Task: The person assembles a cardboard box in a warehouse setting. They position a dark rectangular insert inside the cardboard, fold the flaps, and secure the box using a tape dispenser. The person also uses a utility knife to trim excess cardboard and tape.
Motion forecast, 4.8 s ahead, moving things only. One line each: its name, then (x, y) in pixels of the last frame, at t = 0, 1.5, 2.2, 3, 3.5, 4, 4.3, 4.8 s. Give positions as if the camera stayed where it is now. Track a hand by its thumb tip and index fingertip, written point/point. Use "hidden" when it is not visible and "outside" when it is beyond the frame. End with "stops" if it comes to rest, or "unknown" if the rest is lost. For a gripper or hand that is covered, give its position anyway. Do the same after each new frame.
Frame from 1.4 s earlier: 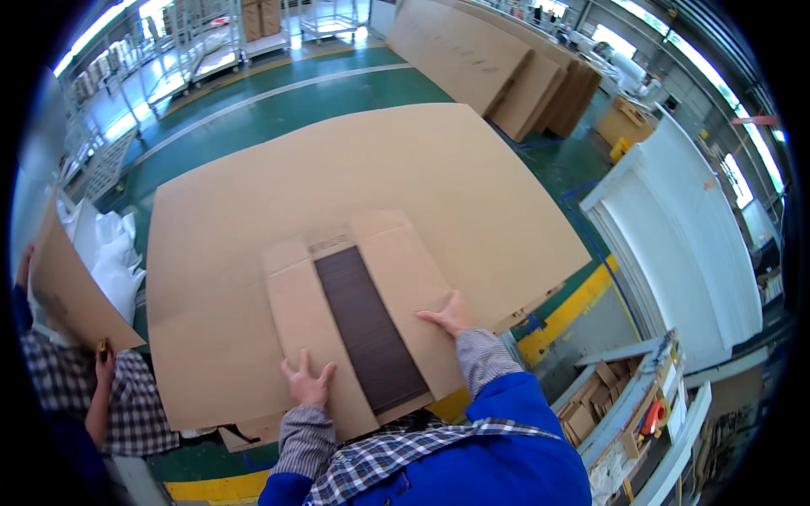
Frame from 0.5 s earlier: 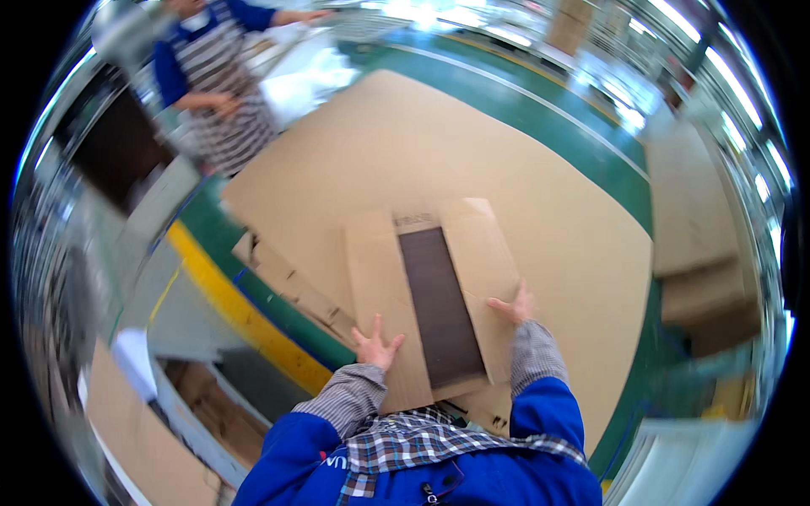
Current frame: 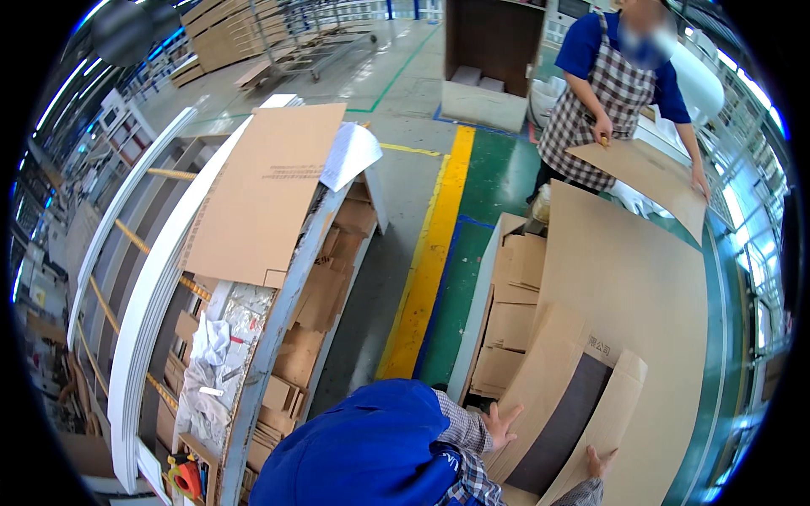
cardboard box with dark panel inside: (566, 417) (565, 415) (541, 468) (619, 430) (643, 434) (659, 424) (656, 422) (648, 422)
cardboard sheet with QR code: (648, 177) (648, 177) (648, 177) (648, 177) (524, 387) (562, 413) (560, 404) (523, 385)
left hand: (511, 436)/(519, 407) (514, 420)/(516, 392) (483, 478)/(507, 437) (502, 480)/(514, 468) (515, 500)/(517, 494) outside/(556, 497) (529, 501)/(538, 485) (437, 471)/(417, 475)
right hand: (590, 450)/(619, 448) (564, 459)/(595, 442) (594, 456)/(593, 445) (580, 462)/(605, 443) unknown

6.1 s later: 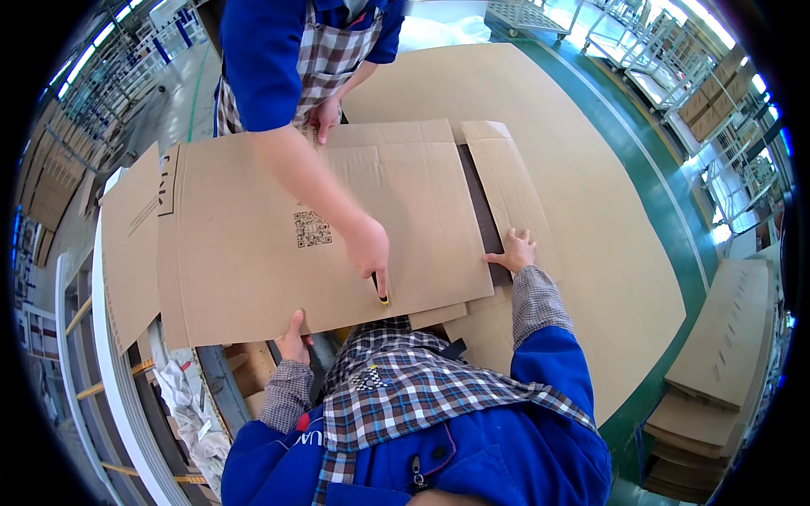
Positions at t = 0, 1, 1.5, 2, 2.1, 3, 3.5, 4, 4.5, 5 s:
cardboard box with dark panel inside: (496, 215) (496, 205) (498, 202) (501, 202) (490, 208) (486, 208) (486, 208) (426, 225) (431, 215) (487, 199)
cardboard sheet with QR code: (323, 238) (311, 232) (311, 230) (328, 225) (327, 225) (304, 219) (279, 230) (291, 229) stops
plain cut cardboard strip: hidden hidden (425, 214) (437, 202) (431, 203) (369, 214) (354, 225) (489, 171) (488, 217) (498, 197)
left hand: (300, 312)/(295, 311) (302, 315)/(298, 314) (300, 317)/(297, 315) (337, 326)/(356, 318) (362, 341)/(369, 330) (376, 325)/(375, 318) (375, 322)/(378, 318) (375, 305)/(375, 304) (389, 284)/(384, 264) (452, 258)/(451, 246)
right hand: (487, 262)/(513, 229) (490, 262)/(516, 228) (492, 263)/(516, 228) (503, 228)/(522, 227) (504, 227)/(521, 228) (468, 233)/(475, 225) (433, 238)/(432, 253) (546, 199)/(549, 224) (536, 241)/(548, 257) (533, 240)/(552, 239)

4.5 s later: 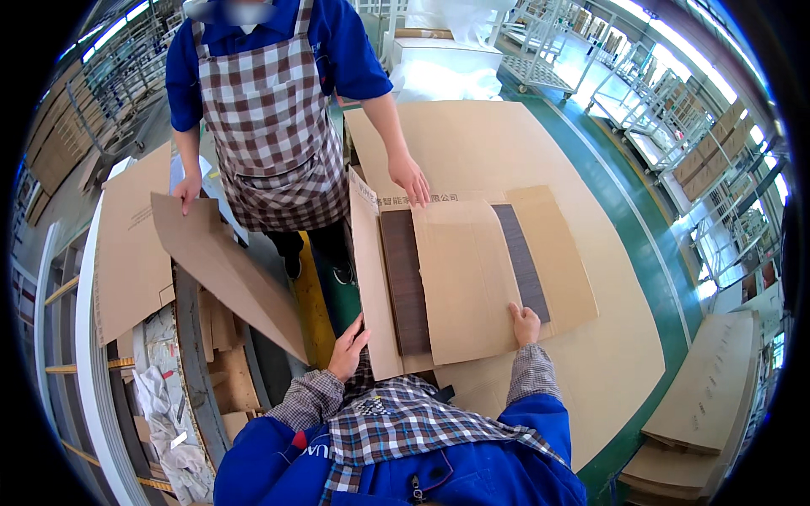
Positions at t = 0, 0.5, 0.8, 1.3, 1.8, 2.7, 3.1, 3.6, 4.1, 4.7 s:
cardboard box with dark panel inside: (411, 278) (466, 265) (471, 268) (471, 269) (468, 278) (462, 272) (451, 274) (440, 274) (422, 296) (342, 343)
plain cut cardboard strip: (466, 281) (476, 266) (478, 263) (488, 238) (488, 238) (488, 238) (488, 238) (446, 260) (408, 308) (288, 391)
left hand: (367, 333)/(366, 313) (429, 315)/(430, 304) (433, 318)/(435, 304) (444, 308)/(444, 288) unknown
right hand: (511, 304)/(521, 319) (508, 303)/(527, 303) (508, 306)/(525, 306) (570, 304)/(598, 300) (573, 293)/(597, 287) (505, 313)/(515, 291) (505, 311)/(541, 280) (503, 311)/(536, 276) (502, 316)/(531, 293) (434, 364)/(470, 334)

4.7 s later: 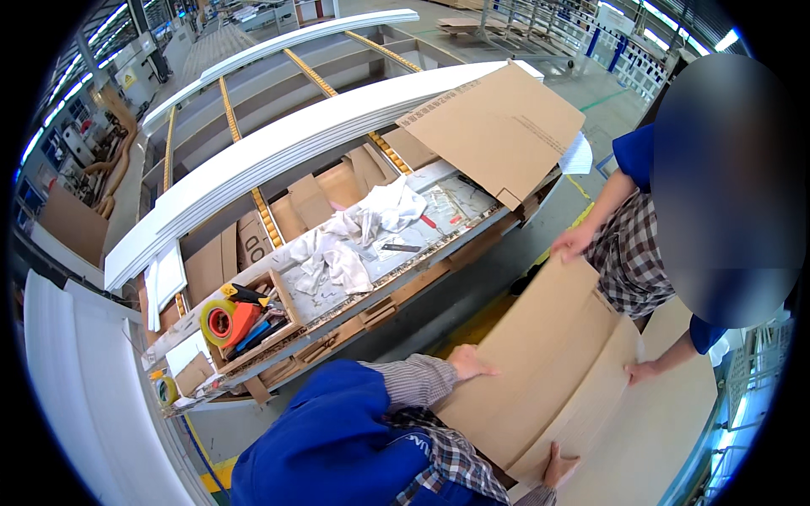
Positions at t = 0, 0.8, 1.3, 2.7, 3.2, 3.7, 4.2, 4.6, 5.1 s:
cardboard box with dark panel inside: (544, 373) (433, 230) (445, 210) (458, 209) (445, 219) (439, 224) (449, 209) stops
plain cut cardboard strip: (557, 379) (426, 220) (444, 204) (459, 218) stops
orange tape dispenser: (230, 323) (230, 323) (230, 323) (235, 322) (260, 234) (345, 239) (370, 254) (398, 273) (389, 265)
left hand: (497, 373)/(485, 361) (375, 258)/(371, 252) (403, 240)/(379, 232) (254, 342)/(235, 319) (260, 247)/(244, 232) (345, 249)/(333, 238) (368, 279)/(351, 260) (348, 295)/(357, 260) (383, 251)/(390, 239)
right hand: (552, 446)/(580, 454) (488, 275)/(521, 268) (504, 245)/(529, 233) (453, 251)/(496, 226) (433, 252)/(480, 229) (436, 256)/(489, 236) (420, 292)/(445, 266) (373, 303)/(377, 262) (381, 312)/(388, 281)

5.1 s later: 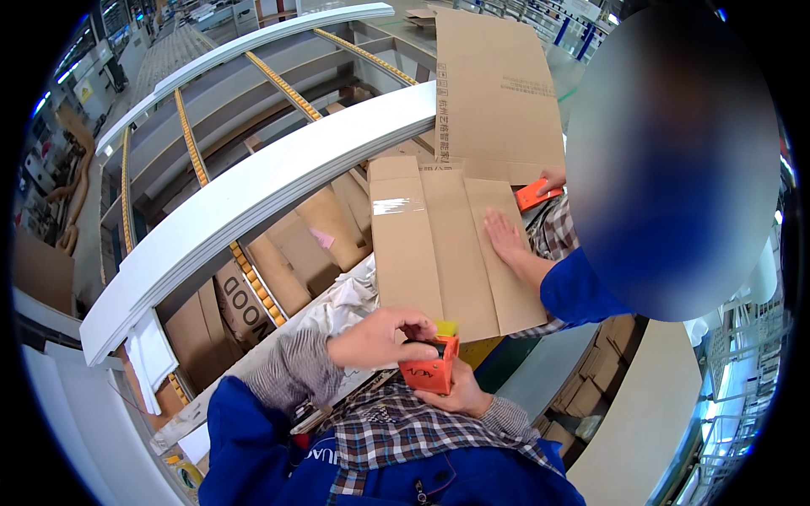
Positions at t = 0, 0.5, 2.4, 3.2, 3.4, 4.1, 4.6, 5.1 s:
cardboard box with dark panel inside: (449, 250) (449, 250) (444, 264) (456, 267) (455, 266) (461, 271) stops
orange tape dispenser: (430, 361) (441, 350) (451, 384) (468, 393) (472, 428) (339, 367) (347, 372) (334, 376)
black and yellow utility knife: (257, 393) (257, 393) (257, 393) (257, 393) (257, 393) (257, 393) (251, 420) (243, 423)
left hand: (428, 354)/(430, 337) (421, 166)/(416, 165) (429, 226)/(423, 207) (455, 346)/(454, 307) (451, 357)/(452, 329) (370, 353)/(372, 343) (238, 404)/(235, 399) (247, 424)/(240, 411)
right hand: (420, 394)/(421, 363) (434, 366)/(431, 359) (452, 383)/(446, 392) (456, 391)/(462, 404) (465, 433)/(473, 436) (335, 423)/(360, 395) (345, 413)/(349, 387) (333, 414)/(337, 403)

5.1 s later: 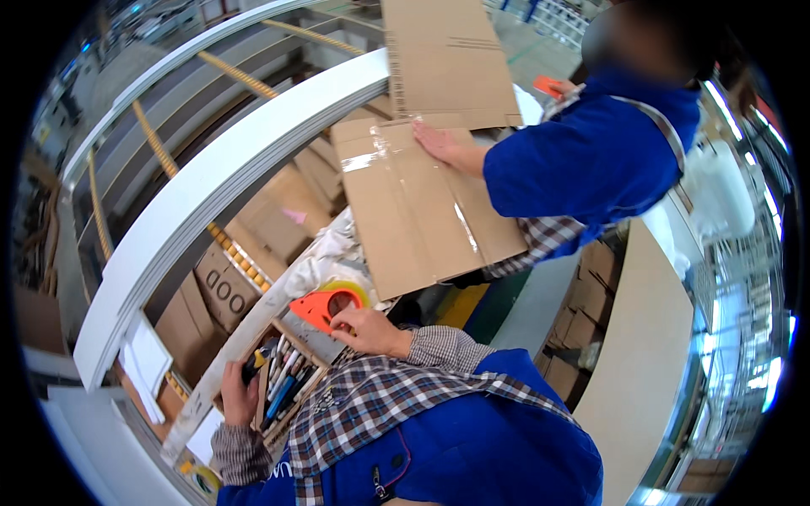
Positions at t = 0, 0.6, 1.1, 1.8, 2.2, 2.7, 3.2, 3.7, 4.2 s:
cardboard box with dark panel inside: (424, 205) (424, 205) (430, 197) (436, 203) (443, 204) (426, 216) (439, 220) (453, 216) (468, 211)
plain cut cardboard strip: (430, 205) (430, 205) (417, 198) (427, 204) (433, 203) (421, 212) (435, 218) (449, 220) (464, 209)
black and yellow utility knife: (252, 367) (467, 313) (537, 309) (537, 301) (533, 304) (522, 279) (525, 278) (532, 267) (530, 241)
left hand: (255, 377)/(246, 364) (437, 305)/(431, 302) (474, 265)/(476, 245) (471, 265)/(480, 253) (444, 284)/(457, 252) (364, 234)/(340, 232) (383, 241)/(367, 227) (429, 230)/(434, 208) (467, 262)/(459, 244)
right hand: (336, 336)/(338, 325) (442, 338)/(452, 317) (493, 329)/(495, 327) (494, 321)/(494, 318) (490, 327)/(490, 316) (469, 286)/(472, 284) (460, 273)/(472, 279) (474, 265)/(482, 277) (480, 266)/(479, 257)

